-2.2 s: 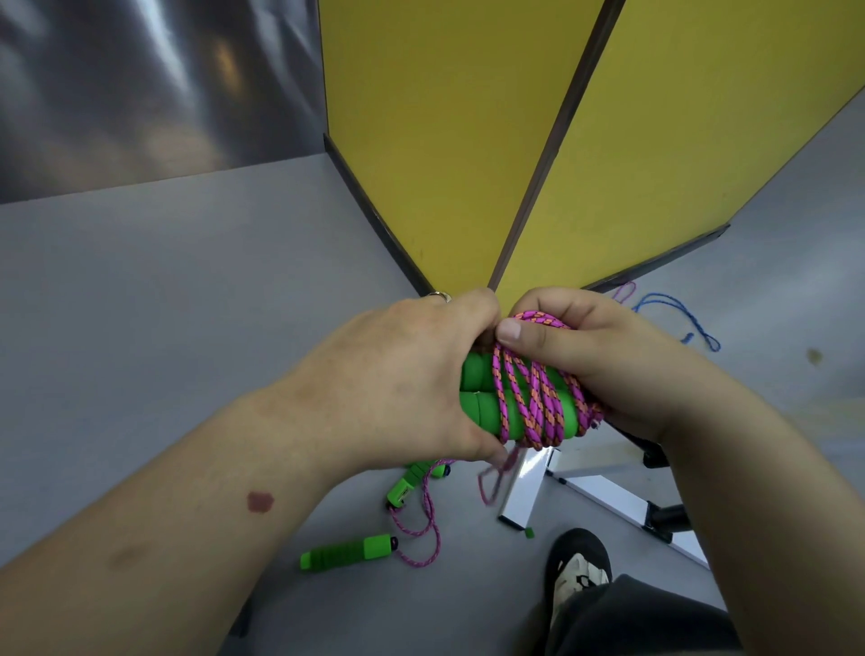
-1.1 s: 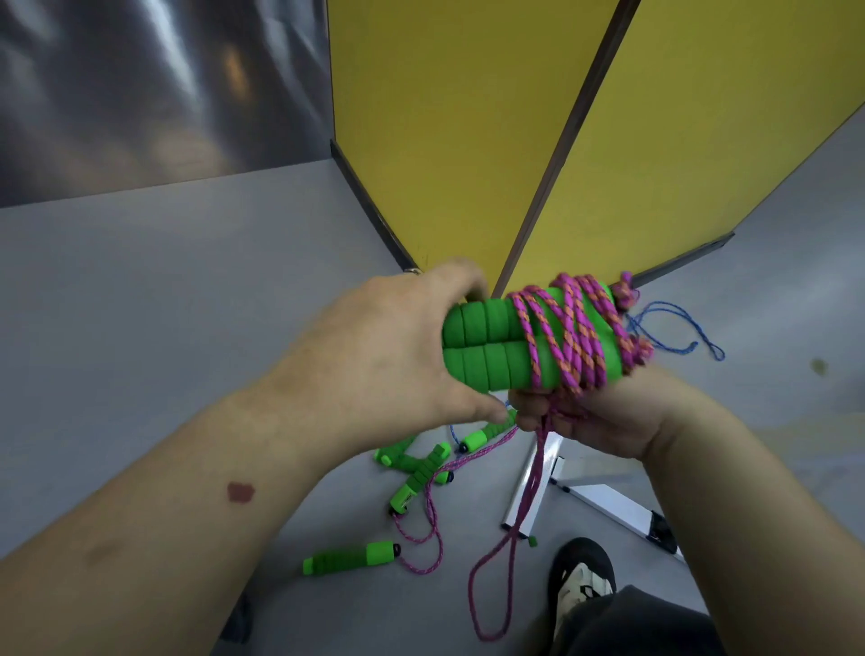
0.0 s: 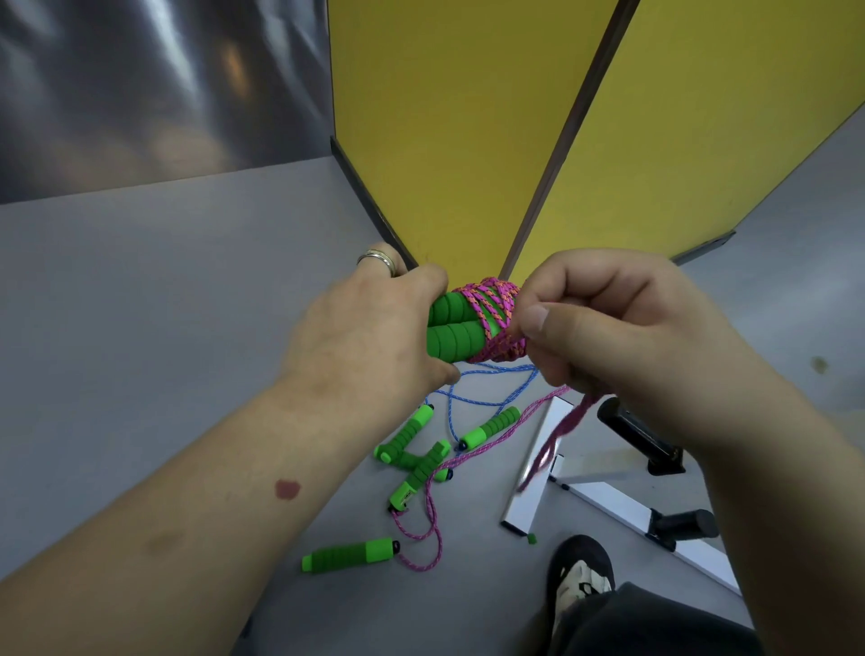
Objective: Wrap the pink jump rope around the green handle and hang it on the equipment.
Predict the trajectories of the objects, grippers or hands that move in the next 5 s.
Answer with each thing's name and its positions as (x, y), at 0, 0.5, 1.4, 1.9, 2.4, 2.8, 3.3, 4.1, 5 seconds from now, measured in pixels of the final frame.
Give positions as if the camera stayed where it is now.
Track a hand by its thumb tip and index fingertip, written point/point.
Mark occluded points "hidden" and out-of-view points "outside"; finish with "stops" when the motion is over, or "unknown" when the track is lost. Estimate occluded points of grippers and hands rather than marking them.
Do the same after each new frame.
pink jump rope with green handles: (473, 322) (492, 353) (500, 382) (513, 355) (515, 297) (522, 225) (478, 285) (498, 374) (479, 390)
left hand: (463, 365)/(429, 302) (468, 392)/(458, 315) (464, 411)/(507, 324) (486, 410)/(510, 315) (516, 350)/(481, 272) (484, 316)/(480, 257) (452, 325)/(443, 252) (414, 359)/(500, 314) (473, 326)/(495, 261)
right hand: (530, 320)/(527, 344) (529, 302)/(505, 270) (548, 319)/(506, 273) (555, 342)/(513, 296) (523, 321)/(540, 306) (505, 312)/(502, 323) (507, 311)/(497, 341) (533, 309)/(521, 291) (515, 331)/(522, 282)

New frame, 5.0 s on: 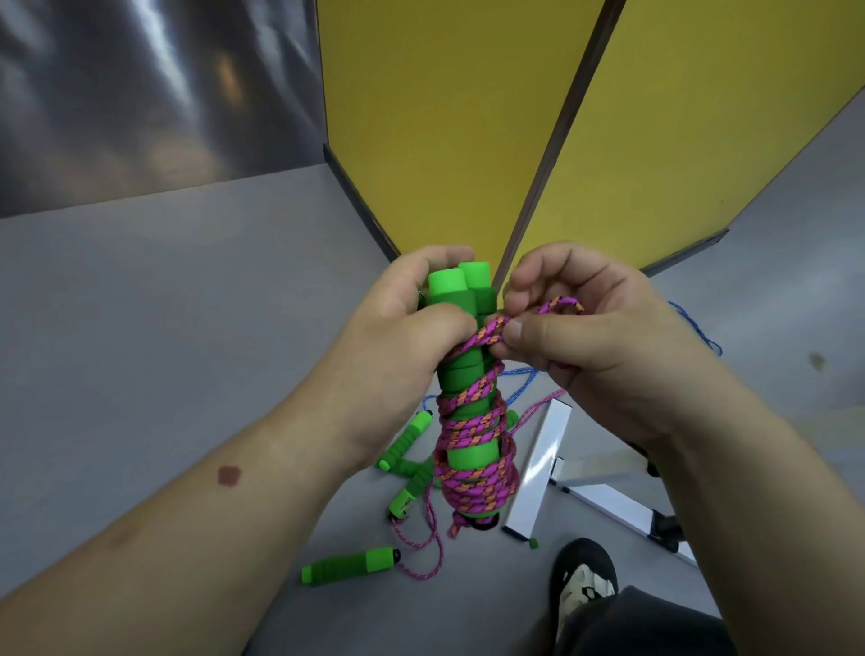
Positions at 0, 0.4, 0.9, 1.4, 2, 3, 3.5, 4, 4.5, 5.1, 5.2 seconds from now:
pink jump rope with green handles: (470, 399) (448, 416) (439, 427) (443, 422) (451, 376) (463, 344) (465, 349) (456, 378) (479, 360) (466, 336) (474, 337)
left hand: (463, 334)/(484, 268) (461, 337)/(508, 294) (527, 337)/(514, 290) (484, 318)/(484, 280) (477, 267)/(488, 272) (489, 293)/(507, 287) (482, 297)/(502, 288) (464, 329)/(463, 298) (480, 321)/(481, 261) (480, 309)/(451, 255) (469, 316)/(453, 251)
right hand: (505, 338)/(510, 290) (507, 323)/(512, 307) (515, 304)/(531, 289) (518, 324)/(495, 308) (515, 318)/(494, 280) (542, 328)/(504, 250) (520, 290)/(495, 261) (494, 299)/(476, 285) (523, 313)/(507, 281) (520, 324)/(507, 302) (522, 321)/(512, 303)

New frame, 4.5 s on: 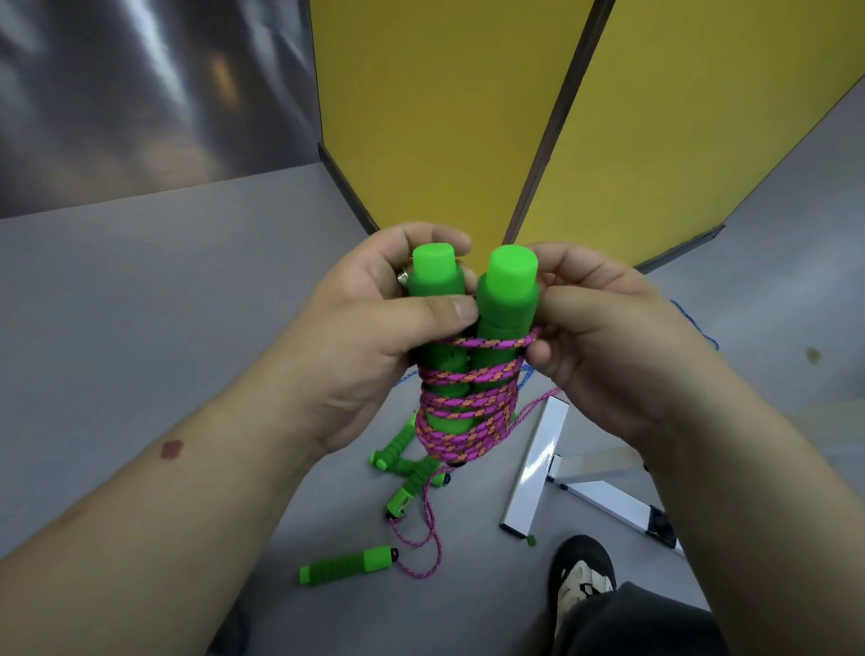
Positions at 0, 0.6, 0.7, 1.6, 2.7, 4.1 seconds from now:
pink jump rope with green handles: (470, 358) (457, 334) (466, 335) (503, 333) outside outside
left hand: (470, 319)/(471, 259) (470, 307)/(442, 253) (460, 314)/(444, 249) (503, 355)/(506, 305) outside outside
right hand: (515, 310)/(498, 278) (512, 322)/(498, 300) (514, 319)/(503, 301) (553, 323)/(538, 310) outside outside

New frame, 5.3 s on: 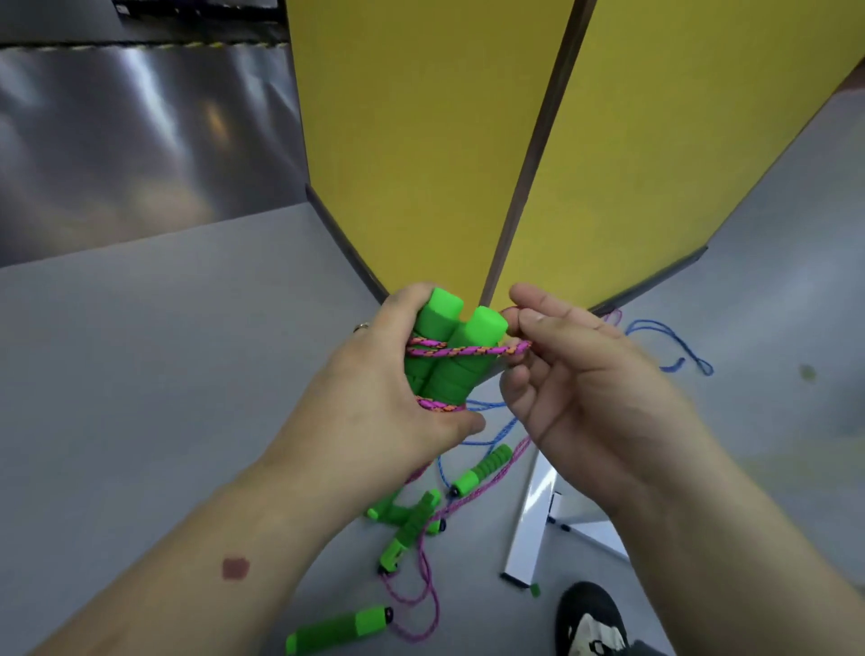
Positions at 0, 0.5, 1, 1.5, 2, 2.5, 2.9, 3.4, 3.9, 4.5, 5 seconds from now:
pink jump rope with green handles: (441, 379) (472, 386) (466, 390) (474, 385) (470, 416) (463, 399) (464, 398) (457, 394) (451, 382) (462, 393) (466, 415)
left hand: (496, 421)/(454, 288) (495, 416)/(473, 305) (512, 417)/(438, 320) (508, 413)/(450, 323) (544, 427)/(505, 405) (533, 374)/(489, 355) (528, 377)/(477, 353) (520, 374)/(481, 348) (501, 367)/(462, 341) (521, 370)/(475, 342) (515, 401)/(498, 349)
right hand: (513, 318)/(502, 294) (545, 338)/(545, 256) (541, 345)/(539, 238) (548, 319)/(566, 214) (551, 340)/(572, 224) (512, 357)/(523, 313) (519, 349)/(517, 342) (546, 334)/(557, 326) (491, 355)/(483, 366) (508, 355)/(505, 372) (524, 358)/(514, 358)

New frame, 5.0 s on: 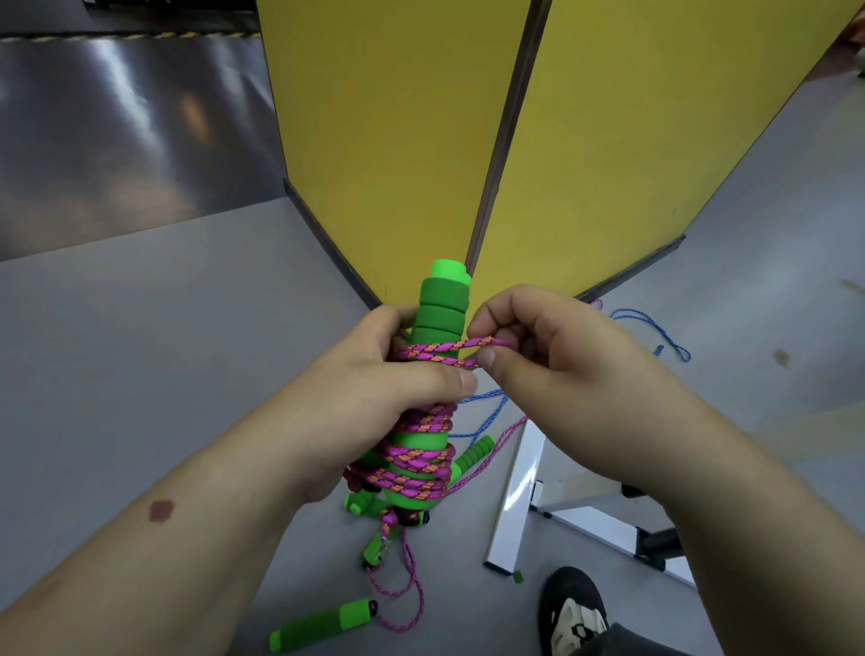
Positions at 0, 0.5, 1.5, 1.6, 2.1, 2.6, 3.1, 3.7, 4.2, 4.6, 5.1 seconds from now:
pink jump rope with green handles: (424, 406) (416, 420) (403, 390) (400, 388) (411, 398) (427, 399) (426, 406) (434, 414) (408, 399) (408, 403) (398, 399)
left hand: (471, 391)/(460, 339) (461, 412)/(472, 347) (483, 323)/(468, 312) (476, 328)/(459, 312) (458, 292)/(455, 296) (431, 296)/(463, 299) (463, 276)/(460, 303) (450, 292)/(454, 311) (431, 271)/(410, 287) (455, 291)/(424, 301) (418, 268)/(414, 287)
right hand: (481, 348)/(469, 348) (502, 327)/(508, 305) (503, 321)/(504, 293) (505, 312)/(493, 286) (526, 329)/(507, 313) (529, 341)/(498, 314) (500, 343)/(502, 295) (524, 340)/(496, 325) (502, 366)/(488, 377) (580, 302)/(561, 295) (514, 347)/(509, 305)

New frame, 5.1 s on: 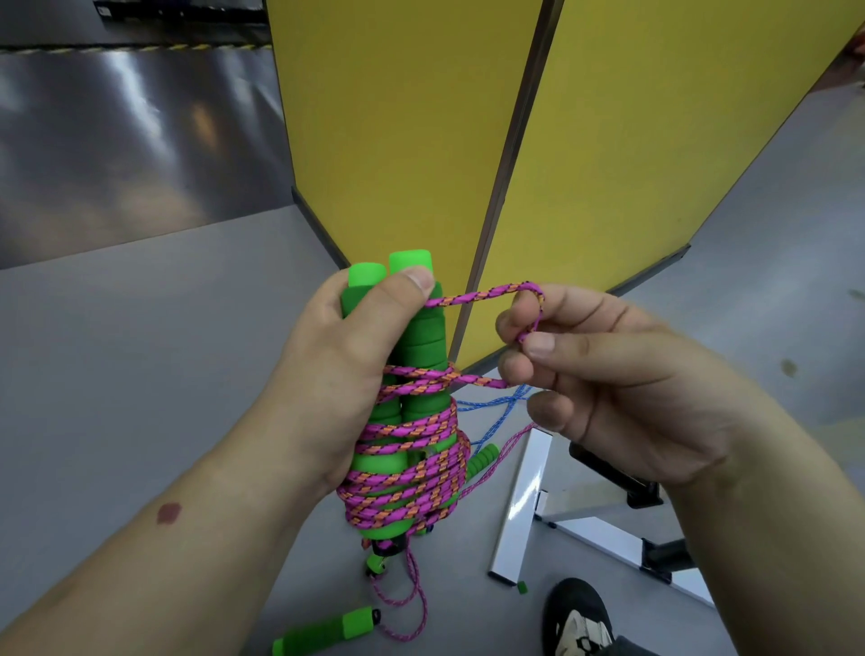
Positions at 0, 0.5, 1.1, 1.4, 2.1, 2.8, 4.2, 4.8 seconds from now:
pink jump rope with green handles: (408, 408) (417, 415) (561, 375) (727, 371) outside outside outside outside
left hand: (428, 281)/(424, 299) (439, 282)/(439, 303) (634, 253)/(553, 254) (821, 278)/(705, 259) outside/(822, 287) outside outside outside
right hand: (521, 359)/(517, 318) (538, 323)/(518, 332) (697, 290)/(649, 301) (849, 282)/(805, 260) outside outside outside outside

